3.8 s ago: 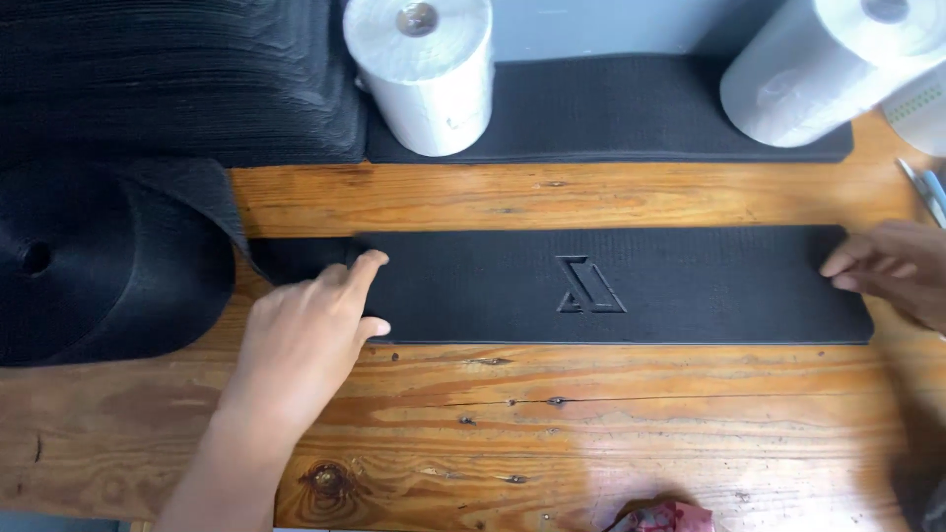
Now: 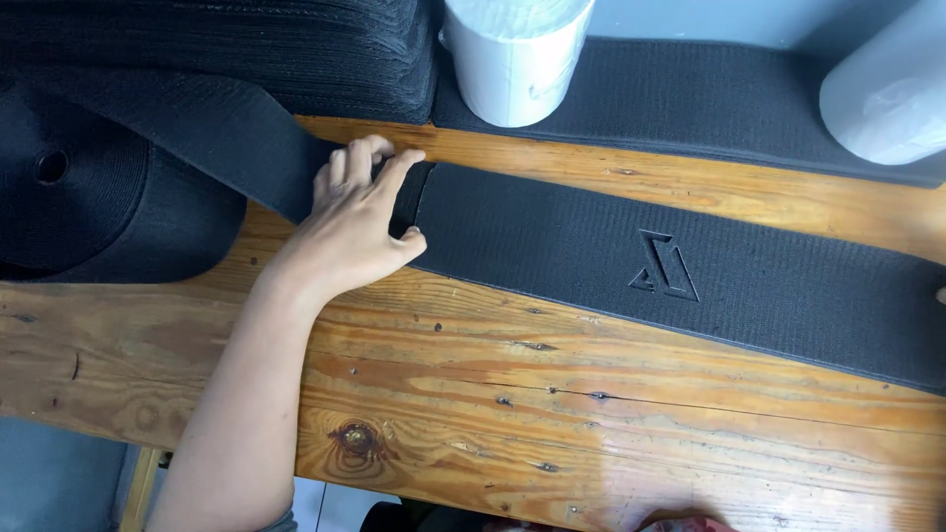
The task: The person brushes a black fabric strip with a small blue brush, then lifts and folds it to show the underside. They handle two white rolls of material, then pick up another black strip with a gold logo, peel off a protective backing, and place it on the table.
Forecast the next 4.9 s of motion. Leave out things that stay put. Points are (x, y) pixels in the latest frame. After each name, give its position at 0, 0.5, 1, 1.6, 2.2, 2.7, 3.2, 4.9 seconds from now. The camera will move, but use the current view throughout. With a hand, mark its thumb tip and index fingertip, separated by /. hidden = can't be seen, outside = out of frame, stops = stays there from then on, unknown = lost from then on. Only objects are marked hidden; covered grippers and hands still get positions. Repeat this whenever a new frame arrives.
black fabric strip with embossed logo: (673, 270) (685, 270) (662, 260) (627, 244) (627, 252) (623, 254) (621, 254) (705, 246)
large roll of black webbing: (111, 180) (117, 183) (154, 179) (199, 188) (208, 190) (220, 191) (224, 195) (122, 183)
left hand: (415, 242)/(421, 156) (423, 240)/(432, 160) (424, 193)/(414, 170) (384, 187)/(375, 163) (383, 187)/(375, 166) (382, 186)/(375, 165) (378, 185)/(370, 162) (455, 207)/(446, 187)

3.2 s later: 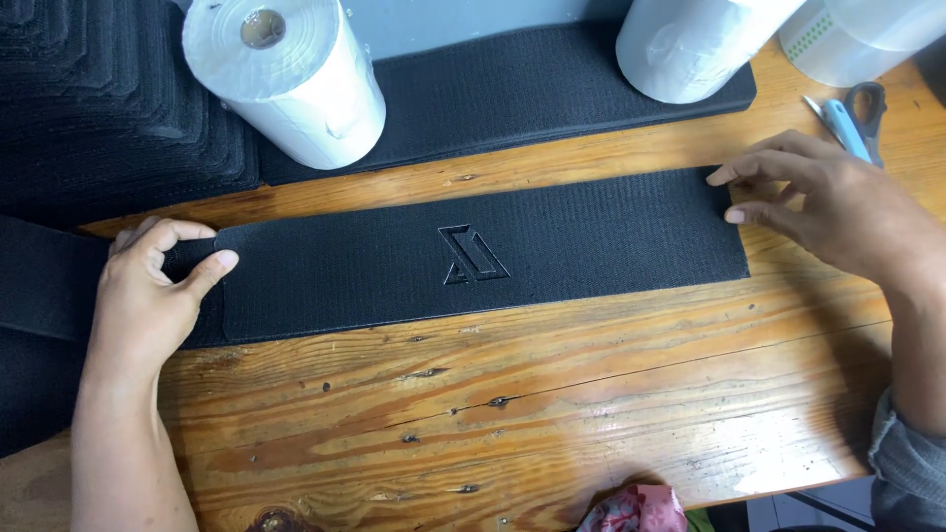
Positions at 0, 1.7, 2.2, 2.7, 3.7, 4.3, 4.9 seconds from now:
black fabric strip with embossed logo: (482, 254) (550, 226) (606, 221) (628, 222) (609, 238) (610, 246) (622, 244)
large roll of black webbing: (41, 328) outside outside outside outside outside outside
left hand: (228, 259)/(211, 240) (310, 258)/(293, 242) (371, 267)/(363, 249) (406, 260)/(386, 240) (379, 269)/(386, 233) (379, 266)/(390, 239) (409, 262)/(383, 259)

